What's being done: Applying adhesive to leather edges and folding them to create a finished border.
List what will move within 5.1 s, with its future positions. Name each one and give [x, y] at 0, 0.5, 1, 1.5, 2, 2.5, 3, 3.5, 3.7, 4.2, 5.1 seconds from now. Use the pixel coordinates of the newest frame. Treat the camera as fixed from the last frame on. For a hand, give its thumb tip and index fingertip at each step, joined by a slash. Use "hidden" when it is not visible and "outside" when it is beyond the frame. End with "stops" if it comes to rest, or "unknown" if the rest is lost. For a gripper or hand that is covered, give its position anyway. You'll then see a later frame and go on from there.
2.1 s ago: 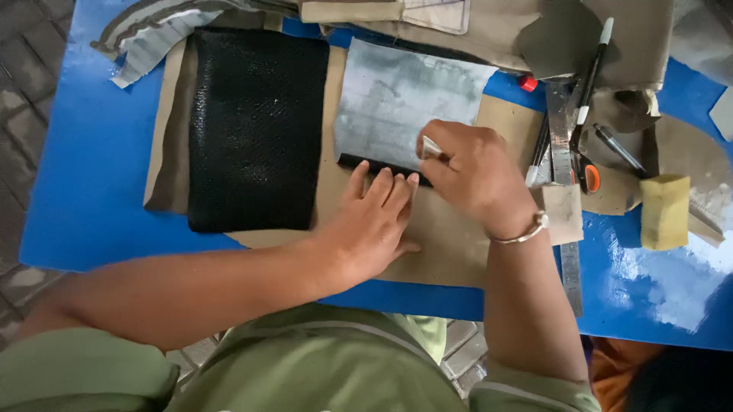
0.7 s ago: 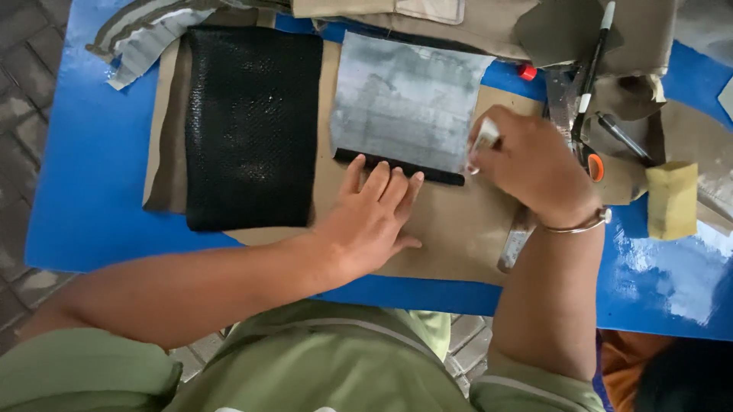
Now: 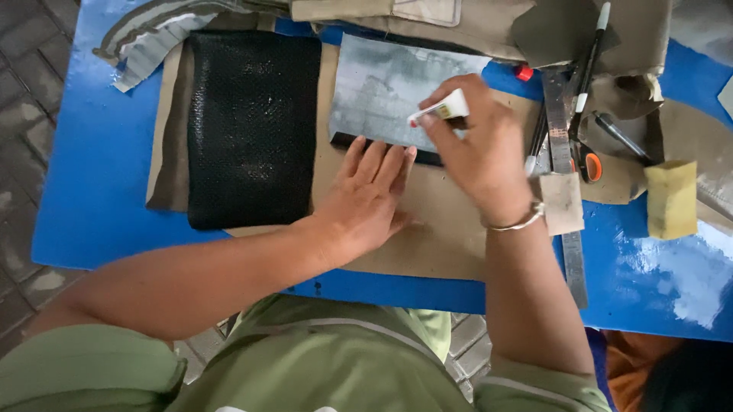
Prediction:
small white glue tube: [444, 109] [370, 122] [409, 123] [416, 131] [468, 120] [522, 91] [469, 113] [434, 125] [428, 131] [428, 137] [427, 137]
left hand: [410, 222]/[411, 150] [421, 234]/[403, 175] [420, 235]/[407, 165] [411, 232]/[409, 164] [420, 234]/[409, 164] [421, 223]/[410, 146] [394, 165]/[403, 130] [393, 142]/[404, 131] [394, 141]/[389, 147] [408, 194]/[401, 142] [385, 156]/[403, 139]
right hand: [423, 117]/[430, 106] [357, 131]/[353, 108] [401, 135]/[398, 118] [413, 143]/[410, 128] [451, 138]/[460, 124] [509, 103]/[533, 64] [477, 127]/[467, 122] [436, 144]/[438, 131] [431, 151]/[439, 137] [425, 157]/[432, 141] [426, 161]/[430, 141]

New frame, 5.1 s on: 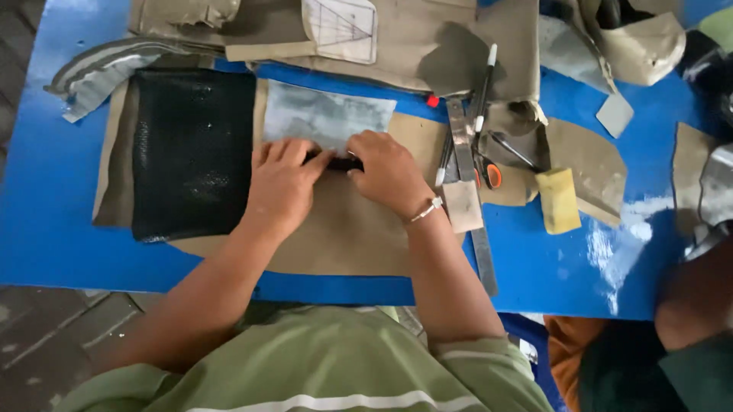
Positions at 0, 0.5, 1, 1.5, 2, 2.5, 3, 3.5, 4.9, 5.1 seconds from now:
black leather piece with grey backing: [326, 126] [329, 120] [329, 123] [324, 123] [324, 125] [327, 120] [319, 122] [326, 120] [378, 50] [336, 118]
small white glue tube: [352, 154] [351, 151] [361, 153] [367, 132] [376, 103] [392, 103] [375, 114] [358, 137] [383, 82] [353, 148]
left hand: [315, 172]/[330, 157] [303, 154]/[311, 155] [328, 174]/[331, 154] [334, 162]/[336, 152] [327, 160]/[339, 143] [340, 149]/[343, 138] [335, 150]/[336, 141] [344, 140]/[329, 138] unknown
right hand: [352, 175]/[355, 158] [339, 168]/[356, 159] [362, 170]/[361, 156] [362, 160]/[363, 154] [366, 99]/[353, 94] [380, 102]/[374, 87] [372, 117]/[375, 118] [361, 154]/[361, 138] [398, 105]/[393, 75] [356, 162]/[357, 140]

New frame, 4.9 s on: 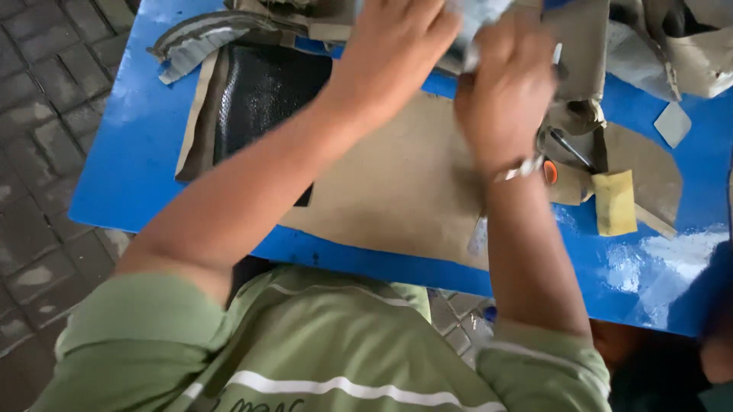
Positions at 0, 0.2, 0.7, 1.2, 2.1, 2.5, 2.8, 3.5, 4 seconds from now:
black leather piece with grey backing: [472, 25] [406, 99] [396, 104] [396, 101] [392, 107] [394, 100] [418, 73] [394, 113] [394, 117]
small white glue tube: [471, 57] [420, 129] [426, 133] [362, 110] [417, 135] [411, 146] [424, 114] [412, 183] [404, 191]
right hand: [480, 82]/[485, 49] [420, 143]/[424, 120] [414, 142]/[417, 124] [346, 114]/[348, 112] [409, 142]/[412, 140] [422, 151]/[414, 142] [435, 115]/[429, 100] [400, 188]/[403, 179] [394, 196]/[393, 184]

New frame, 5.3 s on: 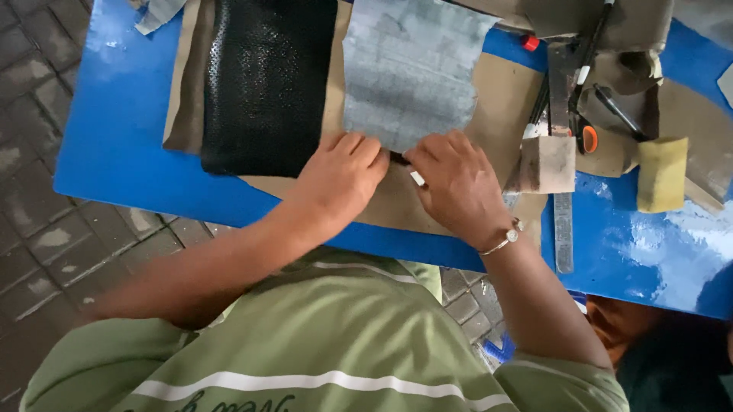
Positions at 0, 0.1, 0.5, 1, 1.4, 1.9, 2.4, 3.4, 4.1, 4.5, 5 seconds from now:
black leather piece with grey backing: [412, 78] [412, 77] [408, 82] [407, 85] [405, 88] [404, 87] [403, 87] [406, 92] [412, 86] [410, 78] [413, 75]
small white glue tube: [417, 177] [417, 177] [418, 178] [418, 179] [436, 121] [372, 138] [417, 161] [441, 170] [415, 187] [419, 178] [420, 157]
left hand: [377, 164]/[374, 169] [377, 168]/[374, 169] [397, 194]/[387, 182] [405, 225]/[397, 172] [405, 231]/[397, 176] [407, 229]/[393, 185] [407, 235]/[399, 181] [394, 190]/[381, 185] [384, 151]/[380, 162] [377, 153]/[369, 160] [396, 164]/[395, 155]
right hand: [429, 169]/[416, 166] [428, 173]/[415, 164] [427, 172]/[409, 170] [403, 180]/[407, 172] [402, 114]/[394, 120] [346, 138]/[353, 139] [390, 157]/[397, 159] [421, 162]/[428, 162] [428, 180]/[422, 176] [428, 172]/[423, 167] [424, 150]/[424, 155]

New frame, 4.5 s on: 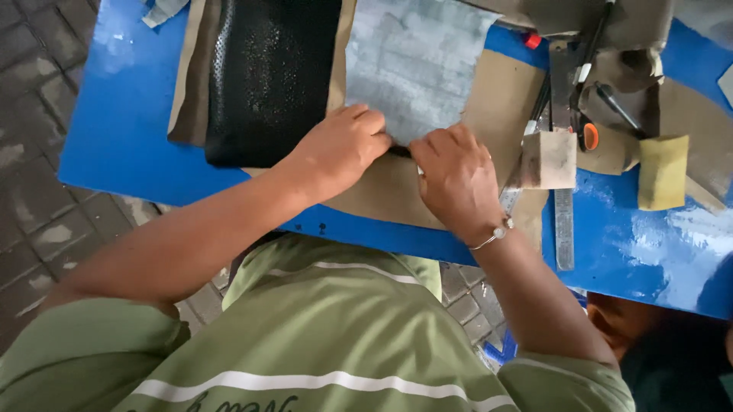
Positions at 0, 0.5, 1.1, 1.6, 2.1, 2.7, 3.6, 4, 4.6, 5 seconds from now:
black leather piece with grey backing: [412, 71] [415, 67] [409, 66] [416, 62] [415, 60] [414, 62] [417, 49] stops
small white glue tube: [420, 171] [421, 150] [407, 72] [389, 97] [402, 101] [426, 141] [432, 125] [436, 99] [378, 62] [399, 83]
left hand: [379, 146]/[371, 152] [397, 156]/[396, 147] [409, 191]/[407, 139] [421, 183]/[403, 139] [409, 184]/[404, 140] [392, 152]/[403, 131] [383, 111]/[384, 115] [412, 160]/[408, 115] [407, 165]/[398, 133] [413, 172]/[400, 130]
right hand: [430, 165]/[424, 160] [425, 143]/[426, 148] [383, 68]/[386, 74] [364, 94]/[370, 102] [382, 98]/[389, 106] [423, 140]/[425, 129] [440, 126]/[425, 117] [432, 93]/[432, 94] [358, 55]/[362, 64] [382, 79]/[385, 81]

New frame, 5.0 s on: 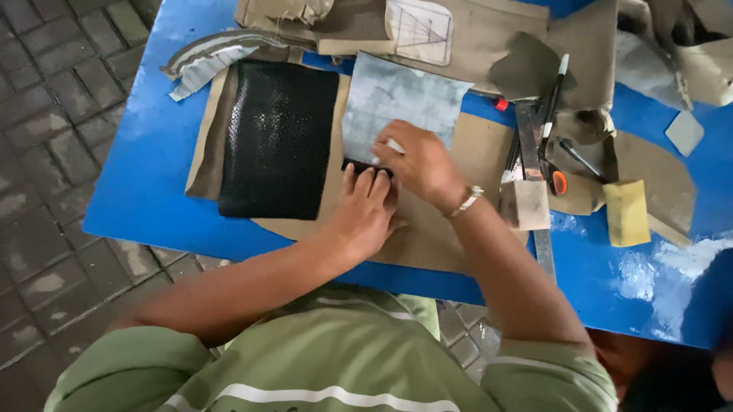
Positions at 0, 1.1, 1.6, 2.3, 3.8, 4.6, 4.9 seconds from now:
small white glue tube: [392, 148] [440, 162] [428, 178] [421, 170] [378, 132] [389, 137] [366, 131]
left hand: [407, 221]/[393, 184] [409, 223]/[405, 180] [397, 209]/[399, 175] [411, 207]/[397, 172] [418, 221]/[408, 188] [409, 221]/[408, 182] [406, 217]/[406, 191]
right hand: [377, 145]/[379, 146] [423, 157]/[429, 158] [415, 186]/[418, 169] [418, 169]/[423, 166] [361, 130]/[365, 132] [373, 137]/[376, 136] [351, 131]/[353, 132]

